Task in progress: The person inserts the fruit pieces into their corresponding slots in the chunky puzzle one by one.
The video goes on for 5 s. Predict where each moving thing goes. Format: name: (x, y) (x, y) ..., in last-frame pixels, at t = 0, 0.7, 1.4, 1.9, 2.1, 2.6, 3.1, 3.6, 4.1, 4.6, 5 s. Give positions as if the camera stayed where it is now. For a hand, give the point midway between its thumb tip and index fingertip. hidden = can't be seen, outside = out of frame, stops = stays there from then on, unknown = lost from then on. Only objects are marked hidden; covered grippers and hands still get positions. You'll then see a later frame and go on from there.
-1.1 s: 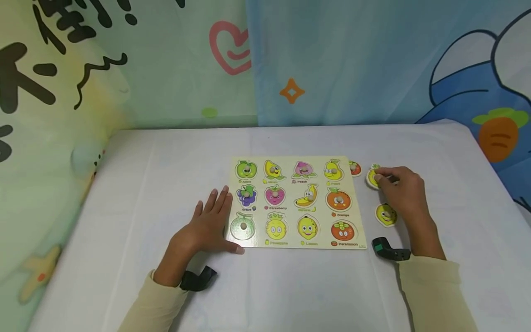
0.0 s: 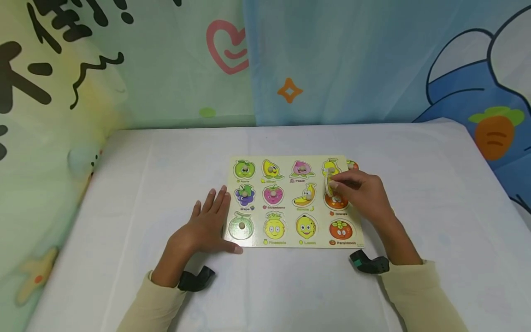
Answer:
yellow pineapple puzzle piece: (329, 184) (296, 206) (277, 224) stops
yellow lemon puzzle piece: (384, 213) (384, 213) (384, 213) (384, 213) (384, 213) (384, 213) (384, 213) (384, 213) (383, 213) (381, 213) (361, 205)
right hand: (340, 181) (305, 205) (288, 223) (287, 222) (292, 216) (315, 195) (363, 175) (375, 190) (392, 206) (389, 207) (371, 201)

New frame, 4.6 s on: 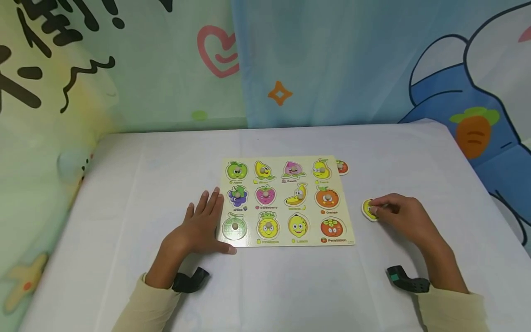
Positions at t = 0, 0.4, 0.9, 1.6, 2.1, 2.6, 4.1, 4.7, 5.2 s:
yellow lemon puzzle piece: (370, 210) (350, 203) (318, 210) (298, 224) stops
red-orange persimmon puzzle piece: (342, 167) (342, 167) (342, 167) (342, 167) (342, 167) (342, 167) (343, 170) (349, 181) (352, 184)
right hand: (377, 205) (360, 199) (328, 208) (309, 222) (306, 223) (313, 213) (349, 171) (359, 180) (361, 181)

